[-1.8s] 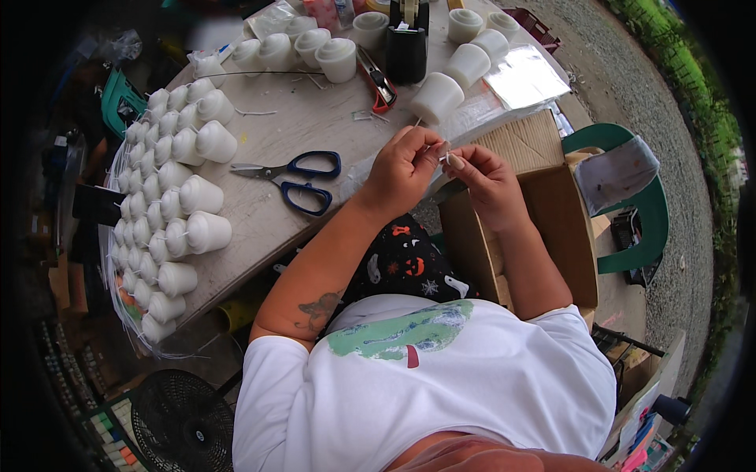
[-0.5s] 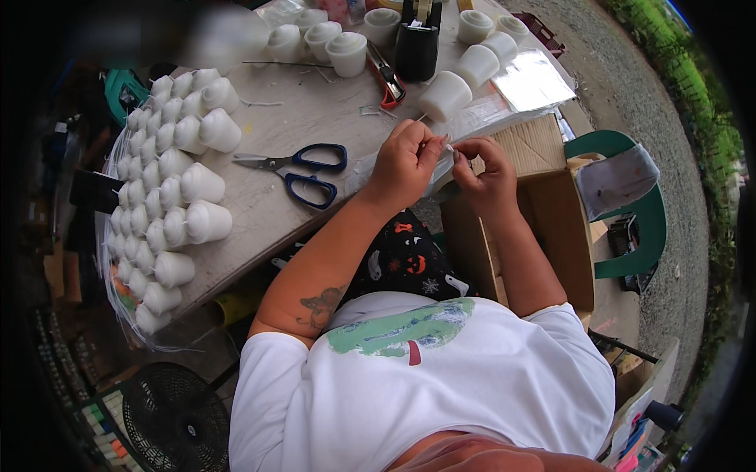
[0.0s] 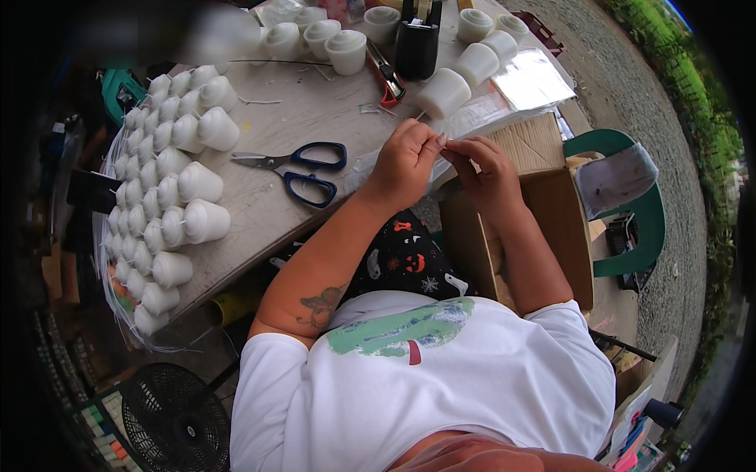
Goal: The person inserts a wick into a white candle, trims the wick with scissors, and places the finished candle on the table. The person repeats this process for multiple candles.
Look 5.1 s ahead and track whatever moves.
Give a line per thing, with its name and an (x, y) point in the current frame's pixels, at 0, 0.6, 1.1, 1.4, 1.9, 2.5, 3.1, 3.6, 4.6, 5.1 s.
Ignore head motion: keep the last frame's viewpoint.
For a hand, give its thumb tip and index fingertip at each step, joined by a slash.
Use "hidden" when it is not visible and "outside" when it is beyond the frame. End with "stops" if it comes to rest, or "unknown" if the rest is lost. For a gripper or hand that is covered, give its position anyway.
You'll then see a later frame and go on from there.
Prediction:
blue-handled scissors: (287, 166) (287, 166) (303, 160) (320, 161) (475, 58) (457, 54) (478, 97) (615, 143) (612, 191) (439, 192)
white candle: (443, 93) (443, 93) (443, 93) (443, 93) (444, 90) (394, 127) (429, 115) (442, 124) (442, 127) (371, 103)
left hand: (440, 139)/(435, 146) (438, 139)/(438, 141) (287, 141)/(274, 117) (405, 261)/(406, 240) (453, 113)/(426, 66) (402, 154)/(380, 102) (438, 138)/(422, 80) (452, 147)/(445, 95) (453, 148)/(449, 97) (349, 87)/(367, 88)
right hand: (449, 158)/(447, 145) (472, 157)/(469, 146) (318, 188)/(317, 169) (366, 178)/(362, 158) (466, 83)/(472, 73) (456, 82)/(464, 68) (466, 117)/(450, 96) (574, 157)/(579, 122) (508, 158)/(522, 132) (444, 228)/(422, 231)

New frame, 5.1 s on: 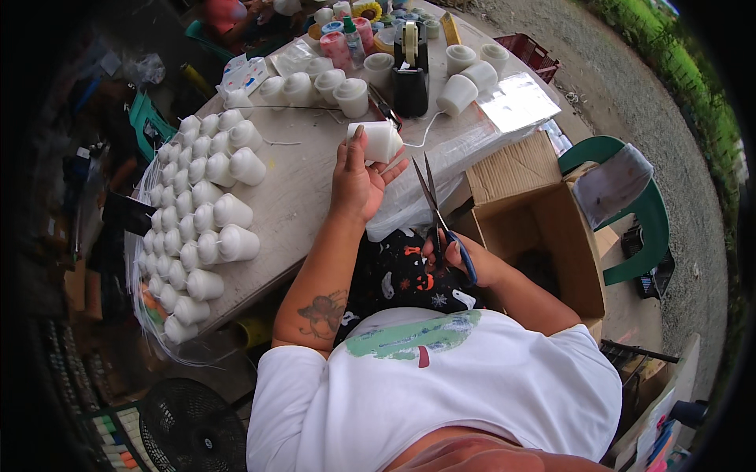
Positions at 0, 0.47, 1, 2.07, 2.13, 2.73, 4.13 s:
blue-handled scissors: (438, 215) (433, 200) (366, 167) (315, 155) stops
white candle: (374, 142) (368, 148) (244, 159) (241, 162) (247, 155) (263, 175) (263, 175)
left hand: (355, 130)/(371, 129) (360, 137)/(349, 129) (274, 176)/(272, 151) (284, 176)/(277, 157) (314, 165)/(307, 147) (485, 100)/(476, 68) (372, 165)/(369, 163)
right hand: (443, 245)/(427, 251) (431, 215)/(432, 232) (381, 187)/(386, 167) (447, 135)/(443, 127) (448, 142)/(442, 135) (449, 182)/(442, 173) (392, 187)/(390, 178)

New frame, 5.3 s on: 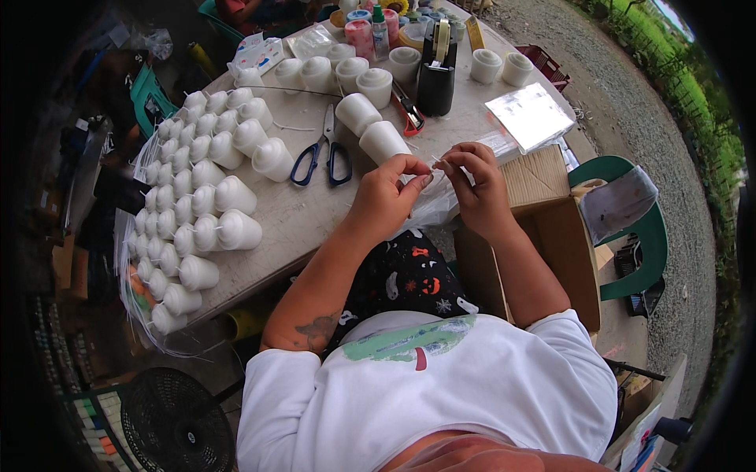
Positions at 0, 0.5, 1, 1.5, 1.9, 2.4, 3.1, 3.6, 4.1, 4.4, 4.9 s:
left hand: (424, 182)/(424, 171) (374, 168)/(402, 140) (426, 181)/(431, 163) (428, 174)/(425, 173) (436, 189)/(434, 186) (419, 172)/(420, 170) (416, 171)/(409, 174) (415, 174)/(406, 178) (412, 171)/(402, 177) (413, 176)/(406, 179) (348, 173)/(328, 152)
right hand: (444, 169)/(444, 163) (451, 177)/(447, 174) (446, 185)/(445, 178) (442, 187)/(441, 172) (454, 179)/(451, 172) (429, 187)/(424, 185) (428, 187)/(415, 184) (423, 190)/(419, 185) (424, 188)/(423, 173) (431, 190)/(429, 180) (416, 188)/(410, 174)

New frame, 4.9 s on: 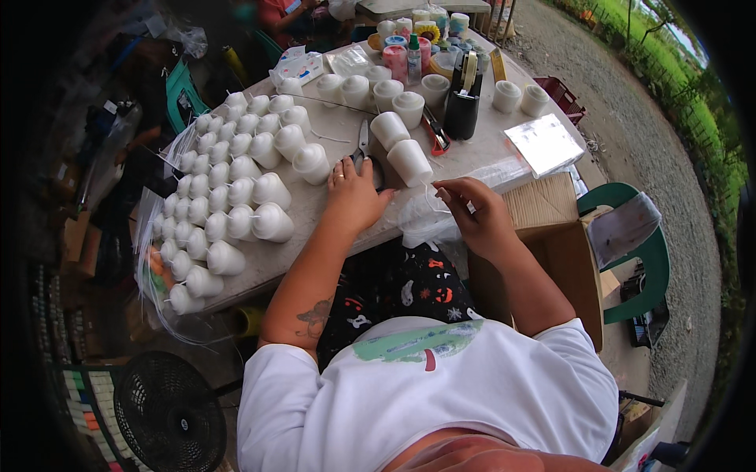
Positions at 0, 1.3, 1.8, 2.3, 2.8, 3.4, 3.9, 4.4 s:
blue-handled scissors: (361, 152) (479, 177) (440, 150) (521, 177) (487, 158) (509, 183) (608, 235) (556, 223)
white candle: (410, 163) (419, 157) (417, 156) (469, 186) (425, 188) (425, 178) (420, 173) (427, 174)
left hand: (379, 184)/(362, 163) (392, 150)/(415, 130) (400, 146)/(414, 129) (396, 147)/(401, 146) (438, 203)/(429, 163) (435, 193)/(429, 152) (430, 188)/(427, 149) (433, 193)/(433, 153)
right hand: (442, 199)/(437, 187) (448, 196)/(467, 183) (419, 178)/(447, 154) (474, 206)/(502, 185) (454, 191)/(460, 167) (469, 206)/(470, 181) (542, 219)/(554, 189) (496, 217)/(509, 193)

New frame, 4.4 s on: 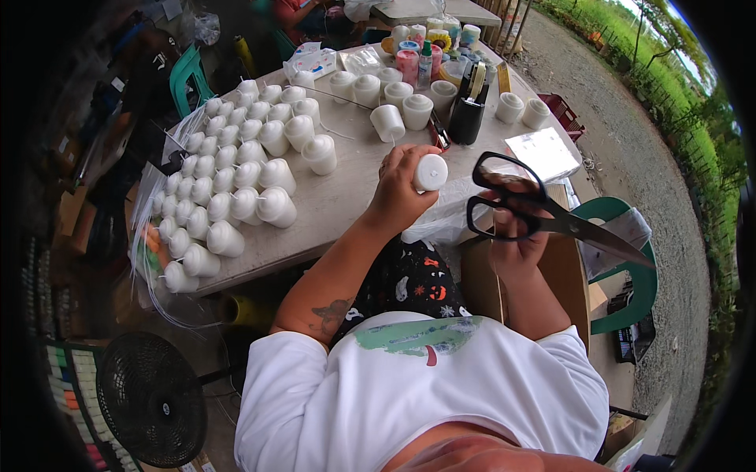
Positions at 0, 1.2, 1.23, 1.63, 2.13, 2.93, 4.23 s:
blue-handled scissors: (550, 216) (406, 219) (406, 219) (451, 190) (475, 167) (481, 169) (481, 169)
white candle: (429, 172) (349, 180) (348, 180) (328, 175) (310, 169) stops
white candle: (387, 123) (387, 123) (387, 123) (387, 123) (387, 123) (393, 171) (392, 151)
left hand: (433, 191)/(436, 153) (335, 170)/(355, 168) (335, 169)/(355, 167) (334, 188)/(332, 160) (369, 163)/(365, 142) (396, 158)/(388, 157) (395, 186)/(392, 190)
right hand: (494, 213)/(507, 190) (411, 229)/(402, 252) (409, 228)/(401, 252) (455, 221)/(462, 203) (489, 177)/(482, 162) (409, 226)/(395, 214) (409, 199)/(407, 185)

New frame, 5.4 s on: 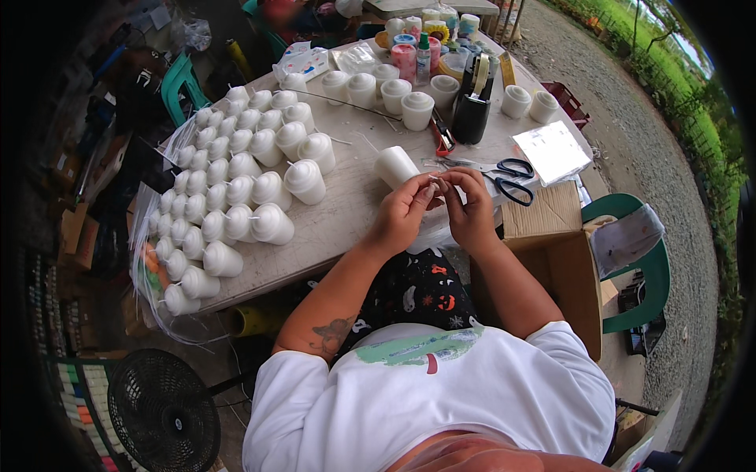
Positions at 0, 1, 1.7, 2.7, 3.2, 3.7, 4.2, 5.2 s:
white candle: (397, 168) (397, 168) (397, 168) (397, 168) (397, 168) (397, 168) (397, 168) (399, 219)
left hand: (430, 189)/(437, 180) (412, 187)/(414, 188) (409, 186)/(416, 185) (411, 185)/(409, 190) (412, 185)/(409, 190) (410, 183)/(410, 188) (414, 182)/(412, 190) (413, 222)/(383, 165)
right hand: (439, 187)/(440, 179) (422, 192)/(417, 196) (423, 195)/(420, 185) (423, 192)/(415, 191) (421, 193)/(418, 193) (428, 204)/(429, 191) (427, 203)/(426, 196) (407, 129)/(401, 138)

